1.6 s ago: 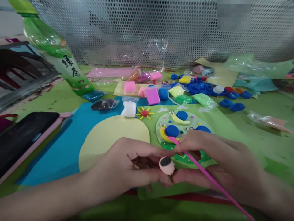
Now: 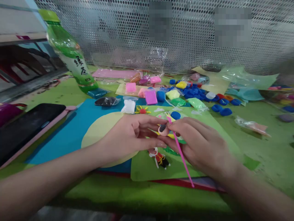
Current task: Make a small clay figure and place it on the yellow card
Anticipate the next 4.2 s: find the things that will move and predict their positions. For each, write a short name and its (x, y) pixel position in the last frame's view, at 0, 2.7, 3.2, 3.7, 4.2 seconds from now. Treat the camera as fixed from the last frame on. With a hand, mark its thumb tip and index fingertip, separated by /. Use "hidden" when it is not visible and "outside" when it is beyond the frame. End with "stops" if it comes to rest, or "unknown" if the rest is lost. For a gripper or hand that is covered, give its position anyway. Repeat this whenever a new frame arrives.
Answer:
peach clay head with black hair: (164, 130) hidden hidden hidden (147, 134)
pink plastic sculpting tool: (180, 151) (206, 130) stops
red and black clay figure: (159, 158) hidden (161, 134) (166, 130) (168, 130)
right hand: (165, 133)/(168, 137) (153, 166)/(160, 154) (163, 151)/(161, 138) (164, 141)/(169, 135) (165, 138)/(169, 136)

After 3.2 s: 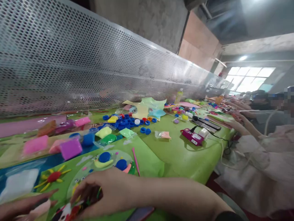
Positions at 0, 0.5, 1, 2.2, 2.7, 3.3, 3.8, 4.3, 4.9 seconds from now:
peach clay head with black hair: hidden hidden outside outside outside outside outside outside (37, 186)
red and black clay figure: (70, 212) (74, 201) (71, 202) (67, 218) (66, 219) (65, 220) (65, 219) outside outside
right hand: outside/(70, 217) outside/(79, 207) (70, 218)/(82, 206) outside outside outside outside outside/(65, 220) outside

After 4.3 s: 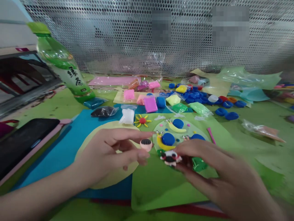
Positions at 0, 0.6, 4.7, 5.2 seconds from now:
peach clay head with black hair: (146, 144) (139, 122) hidden hidden
red and black clay figure: (171, 158) (152, 170) (156, 174) (156, 174)
clear bag of peach clay: (262, 131) (262, 131) (189, 149) (186, 146)
left hand: (145, 152)/(152, 136) (142, 121)/(140, 115) (177, 149)/(174, 139) unknown
right hand: (177, 165)/(172, 158) (159, 180)/(151, 169) (203, 155)/(191, 149) (195, 153)/(198, 152)

